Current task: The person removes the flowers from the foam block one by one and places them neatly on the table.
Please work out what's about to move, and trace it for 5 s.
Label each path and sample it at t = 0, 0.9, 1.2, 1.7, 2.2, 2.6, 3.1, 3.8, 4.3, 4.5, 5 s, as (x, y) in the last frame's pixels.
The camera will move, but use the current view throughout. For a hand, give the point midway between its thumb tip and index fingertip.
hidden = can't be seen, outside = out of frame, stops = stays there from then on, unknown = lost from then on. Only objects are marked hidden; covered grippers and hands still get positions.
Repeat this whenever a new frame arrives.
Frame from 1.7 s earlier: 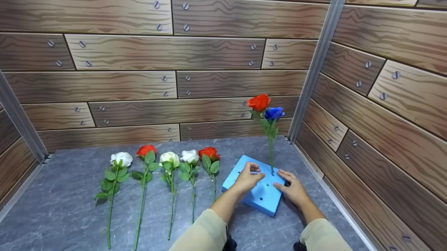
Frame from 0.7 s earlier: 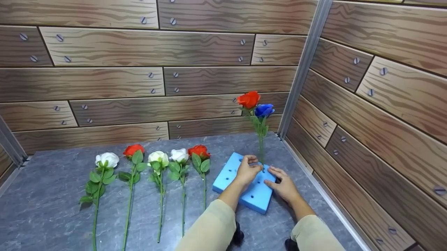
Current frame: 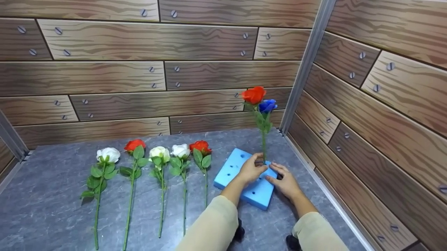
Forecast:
red artificial rose: (262, 123) (262, 134) (256, 134) (245, 131) (227, 128) (223, 123) (225, 121) (224, 123) (215, 125) (213, 126) (202, 126)
left hand: (271, 162) (272, 164) (271, 163) (267, 159) (259, 154) (255, 151) (250, 153) (239, 157) (228, 159) (225, 160) (215, 162)

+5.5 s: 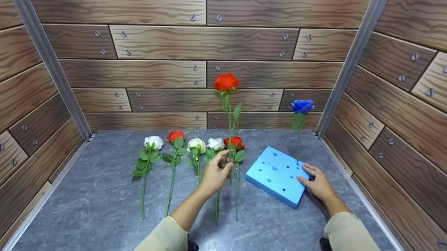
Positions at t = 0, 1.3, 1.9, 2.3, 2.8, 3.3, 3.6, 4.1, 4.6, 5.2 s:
red artificial rose: (230, 123) (203, 129) (183, 135) (168, 142) (149, 149) (138, 155) (128, 159) (123, 168) (123, 175) (126, 177)
left hand: (239, 159) (209, 164) (191, 168) (177, 172) (160, 178) (147, 182) (137, 185) (129, 192) (127, 197) (128, 200)

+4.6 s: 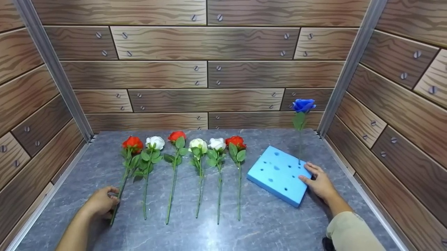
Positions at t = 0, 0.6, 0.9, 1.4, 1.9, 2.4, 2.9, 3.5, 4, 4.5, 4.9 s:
left hand: (129, 198) (130, 200) (131, 200) (139, 186) (165, 174) (196, 162) (232, 160) (269, 156) (289, 157) (305, 159) (303, 155)

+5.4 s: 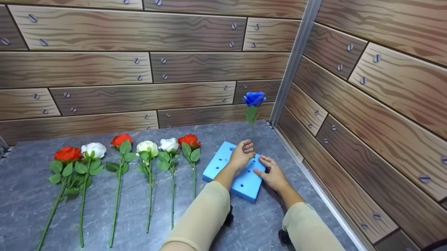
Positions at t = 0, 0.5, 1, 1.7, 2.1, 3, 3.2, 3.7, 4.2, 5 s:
blue artificial rose: (254, 123) (253, 124) (254, 131) (253, 134) (254, 136) (252, 134) (252, 134) (247, 130) (245, 129) (241, 125)

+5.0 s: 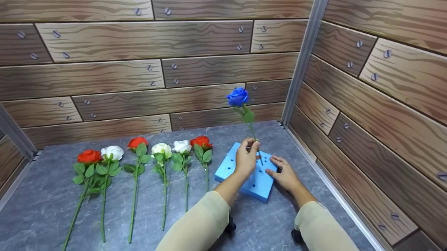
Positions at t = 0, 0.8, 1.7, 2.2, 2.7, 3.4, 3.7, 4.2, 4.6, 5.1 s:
blue artificial rose: (251, 125) (236, 134) (218, 146) (203, 147) (191, 150) (166, 157) (153, 159) (125, 167) (105, 171) (71, 182)
left hand: (263, 145) (248, 157) (228, 165) (215, 166) (202, 170) (178, 177) (164, 178) (136, 185) (116, 189) (86, 196)

